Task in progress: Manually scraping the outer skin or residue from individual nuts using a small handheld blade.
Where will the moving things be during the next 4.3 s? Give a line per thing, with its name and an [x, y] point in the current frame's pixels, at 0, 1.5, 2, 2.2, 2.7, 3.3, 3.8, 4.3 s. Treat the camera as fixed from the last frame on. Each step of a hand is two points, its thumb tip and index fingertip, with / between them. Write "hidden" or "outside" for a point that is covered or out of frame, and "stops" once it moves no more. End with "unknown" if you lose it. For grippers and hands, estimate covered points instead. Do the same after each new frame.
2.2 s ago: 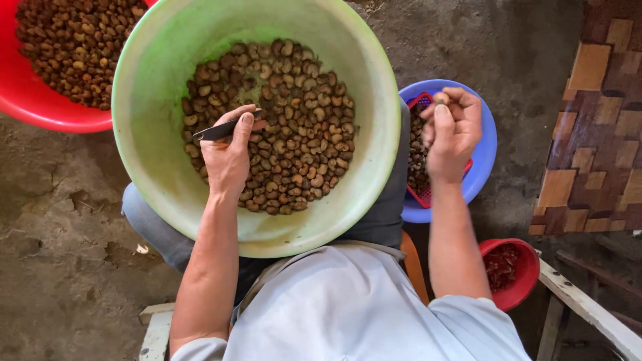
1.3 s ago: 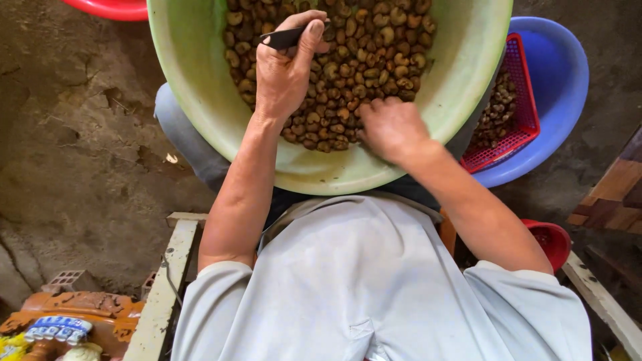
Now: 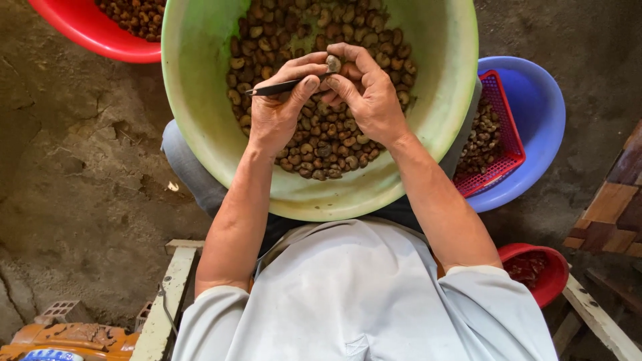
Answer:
right hand: [330, 78]/[329, 51] [325, 82]/[342, 65] [326, 80]/[342, 64] [328, 81]/[340, 60] [329, 82]/[337, 60] [334, 75]/[330, 59] [328, 78]/[331, 68] [330, 80]/[335, 73]

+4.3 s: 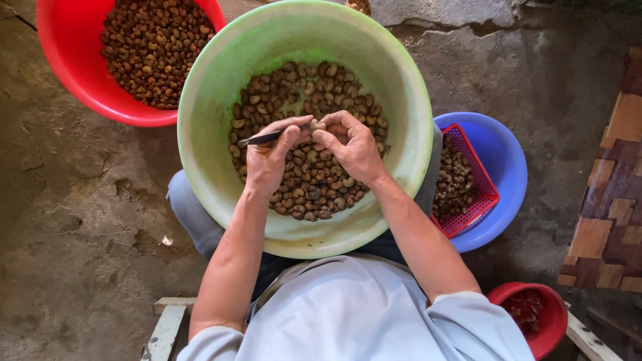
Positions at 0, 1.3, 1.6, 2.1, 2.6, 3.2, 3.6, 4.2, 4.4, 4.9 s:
small black-handled blade: [272, 136] [290, 141] [285, 141] [281, 138] [283, 140] [290, 140] [281, 141] [283, 141] [288, 143] [298, 146]
cashew nut: hidden hidden hidden [322, 129] [320, 133] [322, 135] [327, 129] [327, 134] [380, 123] [465, 157]
left hand: [298, 127]/[306, 119] [306, 136]/[309, 127] [304, 133]/[306, 124] [304, 134]/[312, 125] [306, 134]/[313, 127] [312, 135]/[320, 129] [309, 136]/[317, 128] [308, 134]/[317, 127] [309, 134]/[315, 127] [316, 142]/[319, 133]
right hand: [315, 134]/[318, 128] [325, 193]/[313, 190] [321, 167]/[323, 159] [321, 141]/[321, 119] [320, 146]/[322, 125] [324, 144]/[325, 127] [327, 139]/[323, 126] [327, 144]/[326, 129] [373, 136]/[382, 117] [484, 155]/[499, 146]

